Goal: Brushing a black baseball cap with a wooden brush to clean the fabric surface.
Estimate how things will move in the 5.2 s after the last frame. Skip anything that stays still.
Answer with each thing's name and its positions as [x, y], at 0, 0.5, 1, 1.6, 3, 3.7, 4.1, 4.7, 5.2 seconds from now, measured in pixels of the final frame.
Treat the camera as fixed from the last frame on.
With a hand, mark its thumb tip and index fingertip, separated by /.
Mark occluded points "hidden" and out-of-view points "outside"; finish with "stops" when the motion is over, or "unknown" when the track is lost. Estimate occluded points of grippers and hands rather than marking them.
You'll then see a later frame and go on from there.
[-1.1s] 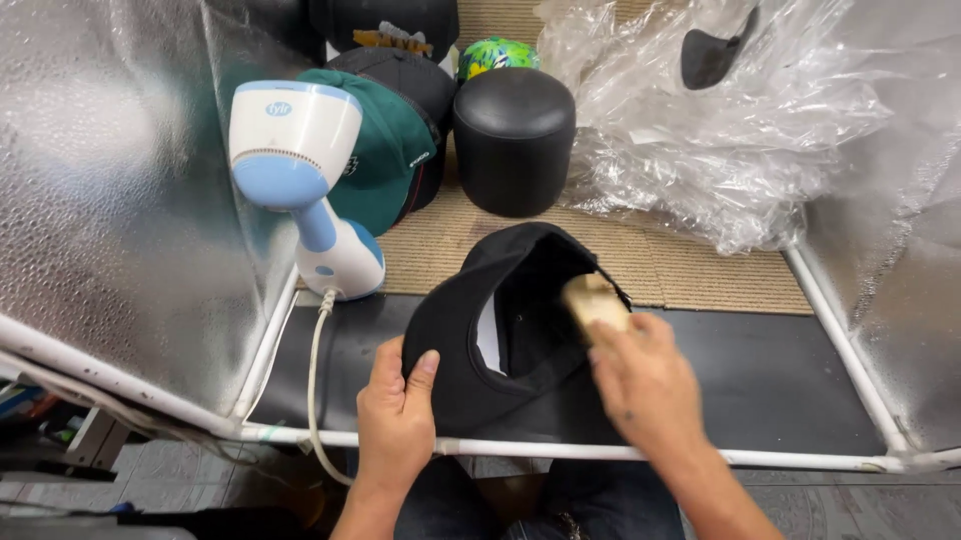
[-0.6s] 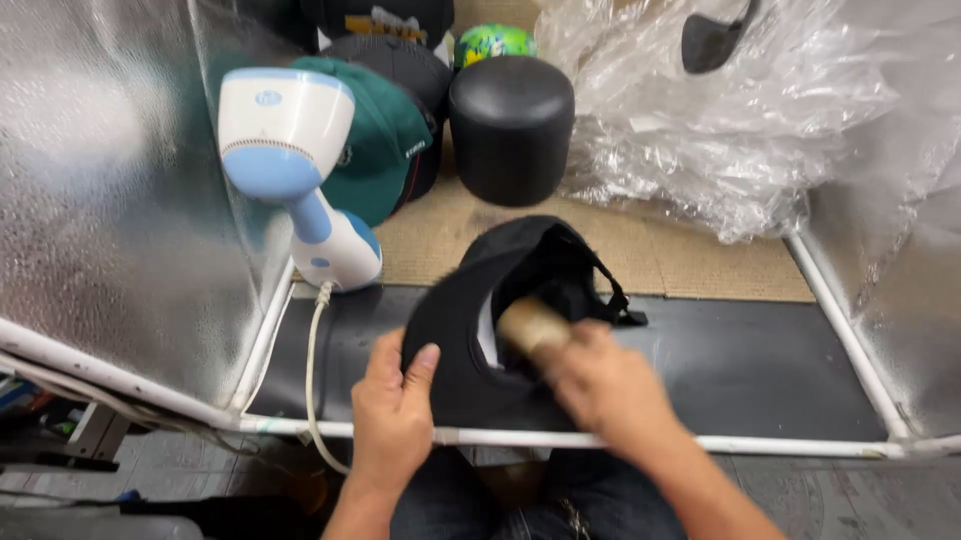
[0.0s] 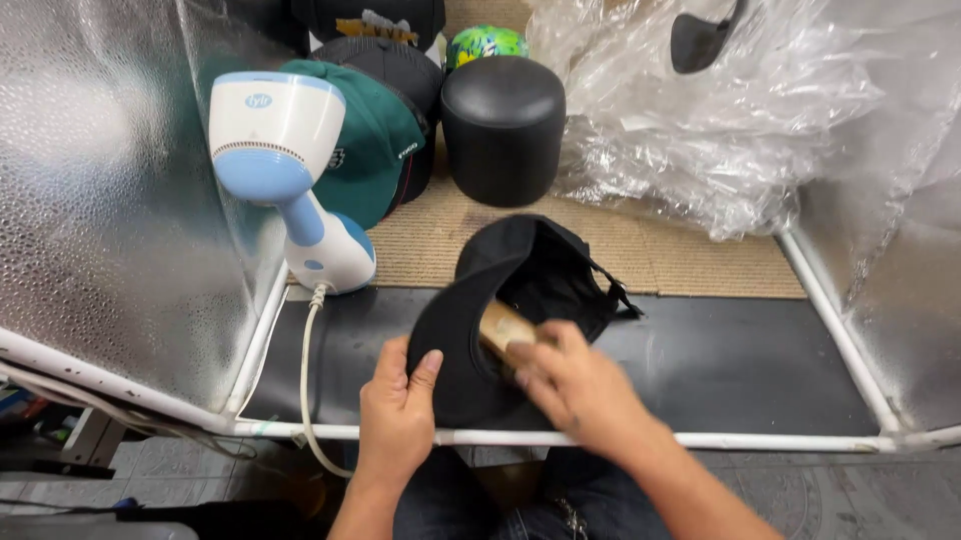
black baseball cap: [510, 312] [495, 321] [507, 312] [504, 311] [543, 274] [537, 281] [543, 276] [534, 283] [524, 289]
wooden brush: [509, 333] [587, 302] [516, 350] [578, 310] [515, 341] [505, 336] [544, 296] [515, 331] [528, 287]
left hand: [432, 356]/[429, 340] [419, 361]/[413, 340] [430, 329]/[429, 308] [460, 394]/[442, 383] [485, 244]/[494, 235] [489, 248]/[500, 242] [518, 249]/[529, 238] [495, 243]/[506, 233] [494, 246]/[506, 234]
right hand: [522, 380]/[513, 352] [591, 349]/[588, 317] [546, 400]/[520, 367] [590, 328]/[581, 311] [525, 377]/[515, 345] [514, 380]/[506, 356] [545, 337]/[546, 307] [536, 354]/[520, 331] [531, 322]/[523, 290]

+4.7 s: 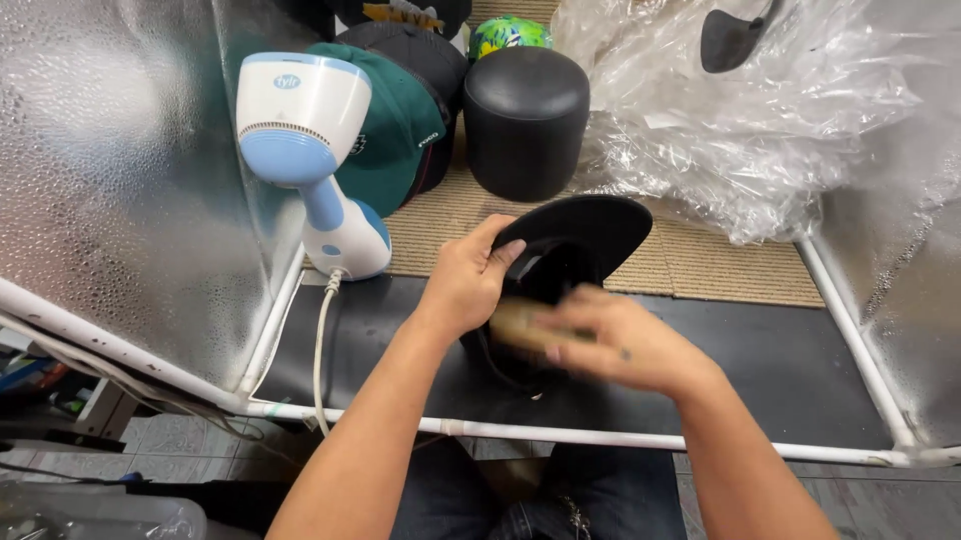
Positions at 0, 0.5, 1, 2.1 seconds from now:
wooden brush: [533, 327] [547, 284] [531, 329] [516, 378]
right hand: [553, 351]/[537, 328] [548, 319]/[542, 287] [555, 368]/[537, 338] [543, 415]/[525, 388]

